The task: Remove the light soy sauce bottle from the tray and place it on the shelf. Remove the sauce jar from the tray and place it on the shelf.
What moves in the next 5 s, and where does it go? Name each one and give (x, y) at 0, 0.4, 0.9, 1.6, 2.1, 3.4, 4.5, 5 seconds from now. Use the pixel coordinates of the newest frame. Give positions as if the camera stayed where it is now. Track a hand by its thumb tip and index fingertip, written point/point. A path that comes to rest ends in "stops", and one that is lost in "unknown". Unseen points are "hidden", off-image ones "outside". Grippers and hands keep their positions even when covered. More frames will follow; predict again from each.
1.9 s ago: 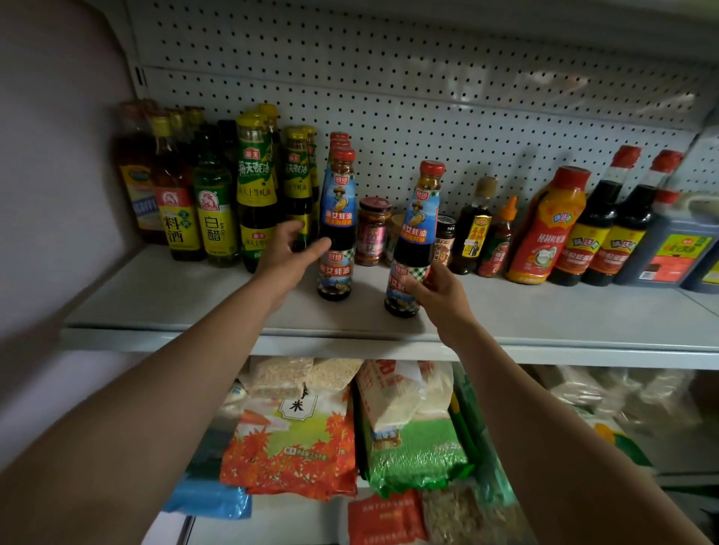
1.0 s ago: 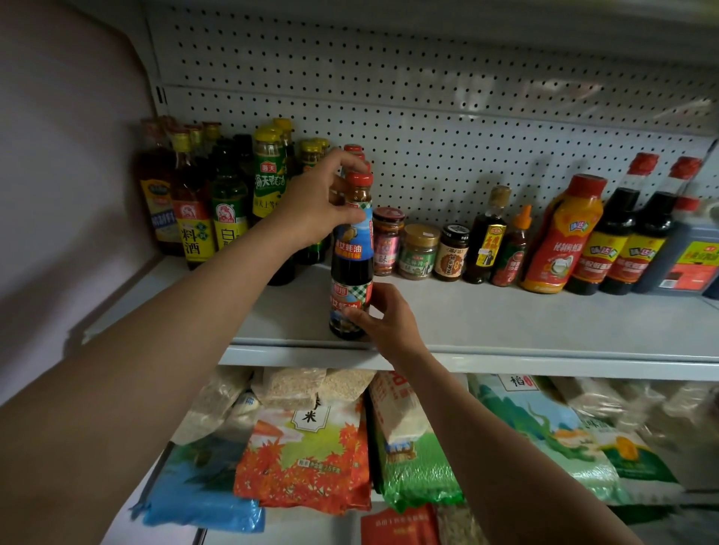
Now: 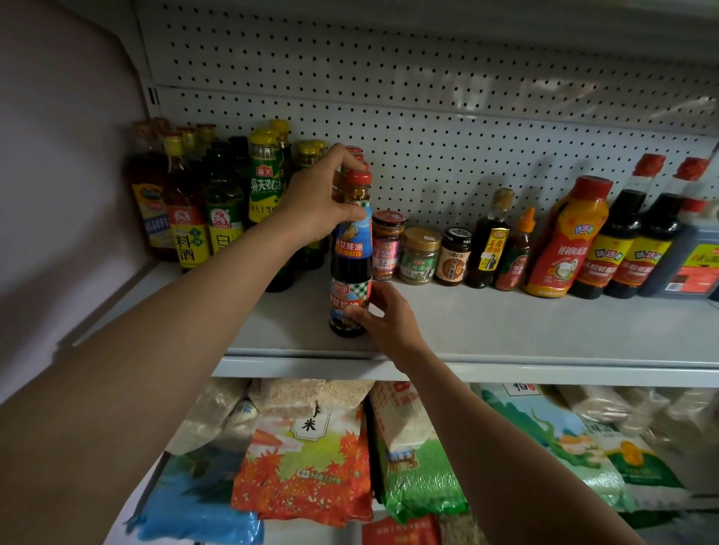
dark sauce bottle with red cap and blue label: (352, 256) (350, 252) (349, 244) (346, 240) (346, 239) stops
left hand: (364, 213)/(360, 172) (362, 210)/(357, 170) (359, 202)/(357, 163) (356, 196)/(354, 162) (356, 196)/(353, 161) outside outside outside
right hand: (347, 306)/(362, 288) (346, 300)/(360, 281) (346, 291)/(356, 271) (344, 283)/(354, 264) (340, 285)/(353, 266) outside outside outside

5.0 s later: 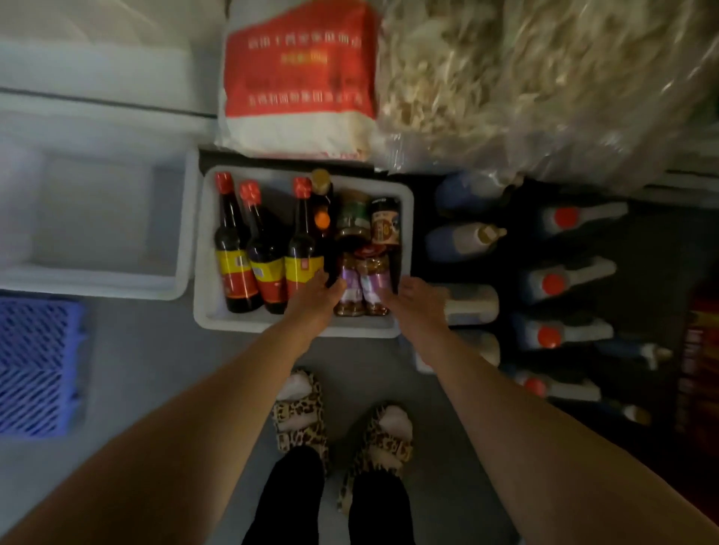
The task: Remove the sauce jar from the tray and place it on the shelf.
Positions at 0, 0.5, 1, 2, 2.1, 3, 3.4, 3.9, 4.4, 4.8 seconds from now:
chili sauce jar with red lid and purple label: (375, 282) (376, 276) (384, 271) (412, 273) (419, 276) hidden hidden hidden hidden hidden
left hand: (343, 274)/(340, 267) (337, 277)/(349, 280) (334, 273)/(348, 279) (369, 293)/(362, 291) (368, 293)/(364, 286) unknown
right hand: (373, 286)/(391, 283) (361, 286)/(382, 268) (368, 284)/(379, 267) (395, 282)/(406, 266) (403, 286)/(415, 268) unknown

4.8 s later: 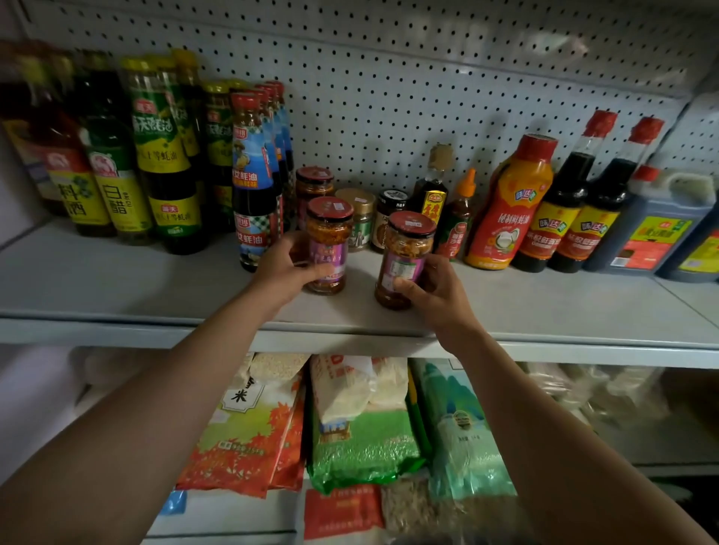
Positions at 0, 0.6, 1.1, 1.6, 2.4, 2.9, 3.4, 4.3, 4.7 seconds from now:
chili sauce jar with red lid and purple label: (327, 245) (318, 230) (322, 190) stops
chili sauce jar with red lid and purple label: (403, 260) (397, 259) (318, 260) (319, 258) (318, 246) (314, 237) (314, 233) (311, 229) (308, 227)
left hand: (335, 265)/(315, 234) (317, 240)/(295, 218) (309, 243)/(312, 213) (323, 247)/(320, 212) (320, 233)/(319, 200) (316, 220)/(319, 191) (318, 219)/(318, 183) (314, 216)/(326, 169) (313, 212)/(324, 169)
right hand: (395, 281)/(412, 260) (395, 279)/(402, 257) (315, 279)/(332, 258) (313, 274)/(333, 257) (310, 261)/(326, 242) (311, 250)/(326, 236) (308, 242)/(321, 233) (308, 243)/(324, 231) (304, 236)/(321, 226)

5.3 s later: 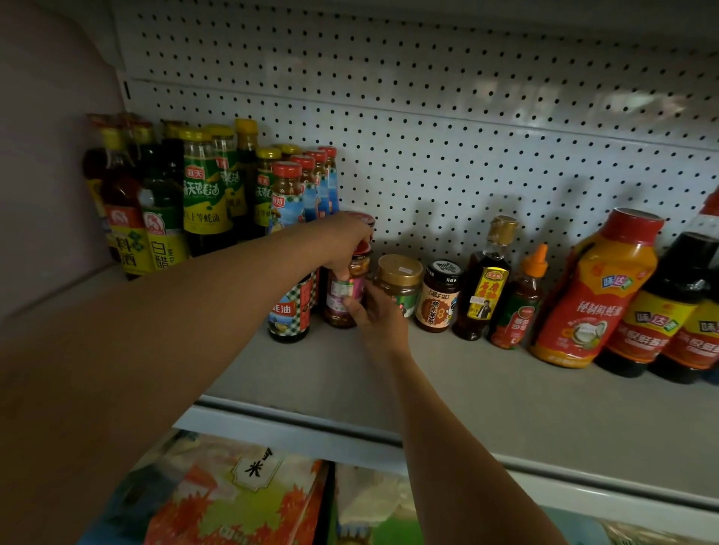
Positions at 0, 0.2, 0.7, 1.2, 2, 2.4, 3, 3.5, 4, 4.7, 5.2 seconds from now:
left hand: (350, 275)/(365, 232) (350, 275)/(366, 231) (353, 274)/(364, 233) (353, 273)/(359, 238) (342, 352)/(352, 285) outside/(339, 508) outside outside outside outside outside
right hand: (345, 299)/(355, 282) (346, 298)/(358, 280) (345, 296)/(355, 280) (347, 298)/(356, 280) (398, 376)/(417, 328) outside/(446, 503) outside outside outside outside outside

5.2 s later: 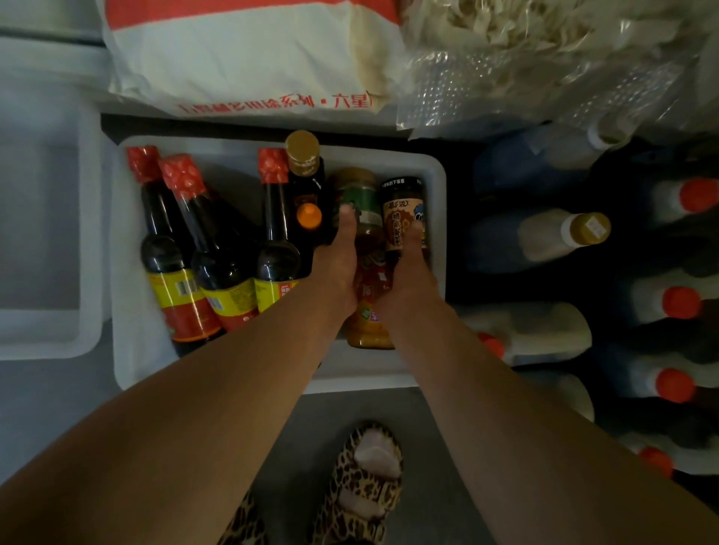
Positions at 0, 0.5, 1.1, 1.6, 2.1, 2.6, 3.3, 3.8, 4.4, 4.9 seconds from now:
jar with gold lid and green label: (356, 206) (357, 212) (369, 262) hidden hidden hidden hidden hidden hidden hidden
small jar with black lid and beige label: (404, 215) (404, 218) (435, 258) hidden hidden hidden hidden hidden hidden hidden
left hand: (354, 204)/(351, 237) (363, 213)/(340, 245) (391, 267)/(374, 279) unknown
right hand: (409, 214)/(389, 245) (404, 216)/(388, 243) (437, 254)/(416, 271) unknown

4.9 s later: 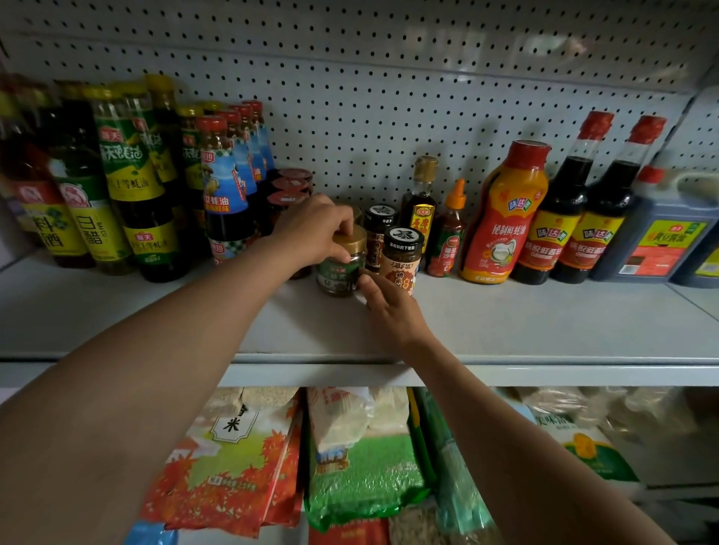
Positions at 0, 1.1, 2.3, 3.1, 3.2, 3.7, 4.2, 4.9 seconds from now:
jar with gold lid and green label: (340, 262) (336, 243) stops
small jar with black lid and beige label: (401, 262) (401, 262) (385, 258) (376, 253) (375, 252) (376, 243) (374, 233) (371, 227)
left hand: (352, 261)/(350, 233) (342, 241)/(341, 216) (391, 250)/(389, 227) (375, 255)/(380, 223) (375, 253)/(380, 222) (379, 241)/(381, 210) (379, 228)/(380, 200) (371, 226)/(371, 196)
right hand: (363, 279)/(357, 272) (353, 254)/(347, 258) (390, 273)/(403, 257) (381, 267)/(392, 251) (382, 266)/(391, 251) (377, 255)/(381, 242) (383, 254)/(385, 237) (377, 258)/(389, 239)

